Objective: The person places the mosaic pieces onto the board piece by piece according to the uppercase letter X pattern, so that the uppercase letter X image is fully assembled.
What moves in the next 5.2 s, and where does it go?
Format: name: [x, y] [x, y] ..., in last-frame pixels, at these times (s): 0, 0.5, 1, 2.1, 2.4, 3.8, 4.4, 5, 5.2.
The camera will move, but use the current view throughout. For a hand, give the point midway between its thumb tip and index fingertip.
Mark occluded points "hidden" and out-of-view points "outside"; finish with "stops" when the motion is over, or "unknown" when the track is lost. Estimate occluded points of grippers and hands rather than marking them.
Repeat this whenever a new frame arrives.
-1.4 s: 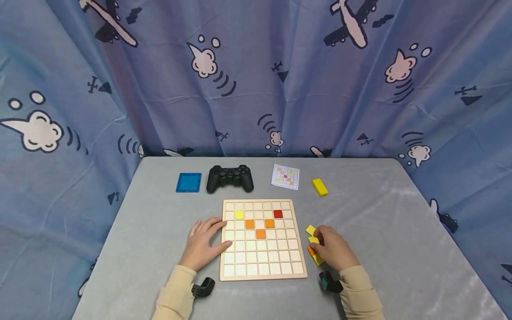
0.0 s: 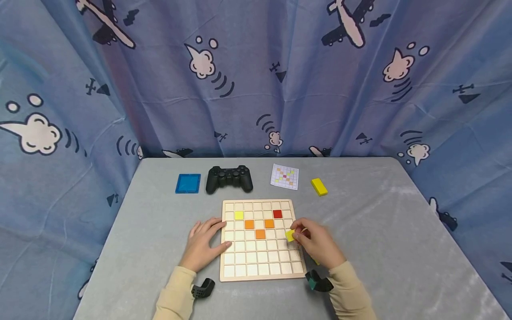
yellow square mosaic tile: [290, 236] [263, 241] [253, 244] stops
right hand: [301, 232] [274, 238] [262, 241] [259, 245] [260, 245] [319, 228] [318, 229] [316, 227] [309, 229]

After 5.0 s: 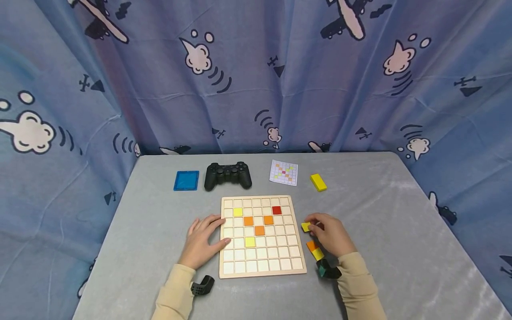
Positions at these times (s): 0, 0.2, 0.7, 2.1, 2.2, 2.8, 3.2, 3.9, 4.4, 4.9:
yellow square mosaic tile: [306, 227] [299, 228] [278, 238] [270, 240] stops
yellow square mosaic tile: [318, 254] [318, 254] [318, 254] [318, 254] [318, 254] [318, 254] [318, 254] [318, 253] [317, 255] [299, 245]
right hand: [315, 224] [308, 225] [287, 235] [278, 241] [278, 241] [278, 240] [314, 234] [324, 254] [326, 252] [308, 244]

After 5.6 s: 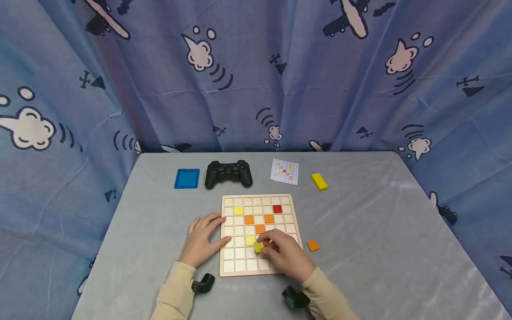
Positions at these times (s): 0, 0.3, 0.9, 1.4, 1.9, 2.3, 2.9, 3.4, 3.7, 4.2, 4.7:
yellow square mosaic tile: [258, 246] [247, 249] [239, 252] stops
orange square mosaic tile: [313, 244] [313, 244] [313, 244] [313, 244] [313, 244] [313, 244] [313, 244] [313, 245] [315, 246] [314, 249] [298, 247]
right hand: [268, 246] [256, 248] [248, 251] [249, 252] [249, 253] [255, 249] [312, 237] [320, 244] [321, 247] [319, 246] [308, 245]

